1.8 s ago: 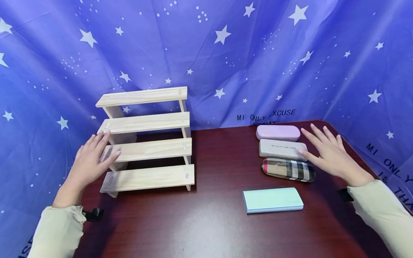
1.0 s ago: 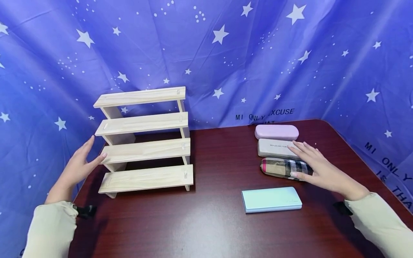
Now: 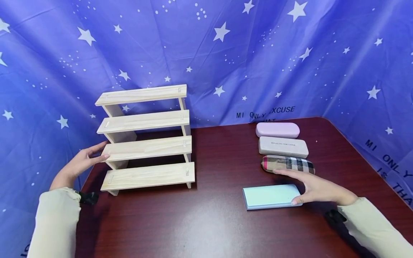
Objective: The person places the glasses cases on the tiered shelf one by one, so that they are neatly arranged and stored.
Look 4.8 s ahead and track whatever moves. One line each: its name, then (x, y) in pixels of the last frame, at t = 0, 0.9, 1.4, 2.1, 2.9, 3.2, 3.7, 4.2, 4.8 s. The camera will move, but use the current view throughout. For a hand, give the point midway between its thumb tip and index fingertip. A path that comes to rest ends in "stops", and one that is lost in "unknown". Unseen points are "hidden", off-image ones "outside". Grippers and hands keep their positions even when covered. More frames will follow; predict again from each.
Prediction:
wooden tiered shelf: (147, 137) (147, 137) (147, 137) (147, 138) (162, 137) (171, 137) (179, 137) (194, 135) (203, 133)
light blue glasses case: (272, 197) (272, 197) (272, 197) (272, 197) (272, 197) (273, 197) (272, 195) (267, 191) (261, 182)
left hand: (108, 148) (105, 153) (106, 153) (106, 152) (120, 154) (129, 154) (139, 154) (152, 152) (161, 149)
right hand: (287, 188) (288, 193) (288, 195) (288, 197) (288, 199) (288, 199) (288, 196) (284, 193) (278, 182)

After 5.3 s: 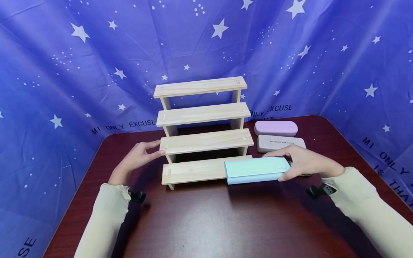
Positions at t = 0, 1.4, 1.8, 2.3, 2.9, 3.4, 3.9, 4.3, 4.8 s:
light blue glasses case: (257, 170) (242, 118) (231, 100) (218, 81) (210, 80) (205, 81) stops
right hand: (274, 171) (259, 117) (249, 98) (234, 81) (224, 79) (219, 79) (219, 78) stops

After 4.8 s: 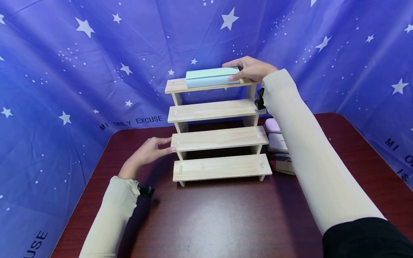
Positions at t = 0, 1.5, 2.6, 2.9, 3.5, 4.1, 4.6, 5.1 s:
plaid glasses case: (287, 165) (287, 165) (287, 165) (287, 165) (287, 165) (297, 168) (299, 171) (304, 175)
right hand: (228, 71) (284, 128) (307, 156) (309, 159) (309, 164) (306, 166) (305, 168) (309, 169)

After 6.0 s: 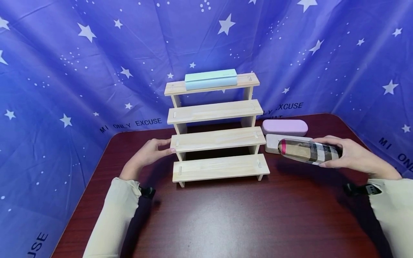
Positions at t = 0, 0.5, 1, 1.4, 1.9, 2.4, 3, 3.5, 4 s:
plaid glasses case: (310, 151) (298, 145) (279, 140) (261, 138) (244, 123) (226, 116) (212, 109) (210, 105) (211, 105)
right hand: (320, 154) (309, 147) (289, 141) (271, 138) (254, 123) (236, 113) (222, 107) (219, 103) (219, 103)

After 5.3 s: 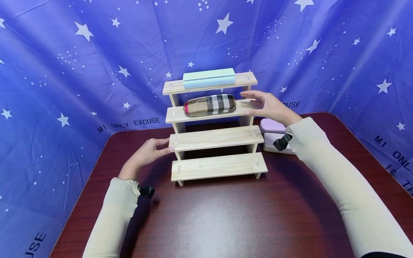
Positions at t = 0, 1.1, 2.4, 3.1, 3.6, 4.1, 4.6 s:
light grey glasses case with lettering: (282, 145) (282, 145) (282, 145) (286, 144) (287, 143) (290, 145) (296, 145)
right hand: (246, 102) (285, 123) (301, 138) (300, 142) (301, 143) (302, 145) (307, 145)

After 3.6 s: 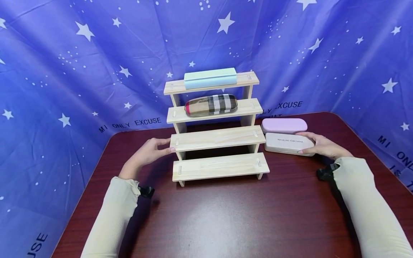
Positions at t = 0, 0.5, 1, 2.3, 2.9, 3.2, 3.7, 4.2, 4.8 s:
light grey glasses case with lettering: (290, 144) (292, 145) (298, 145) (302, 135) (277, 139) (262, 142) (238, 139) (228, 137) (219, 136)
right hand: (303, 144) (304, 145) (309, 145) (317, 136) (292, 136) (276, 140) (250, 136) (240, 133) (231, 134)

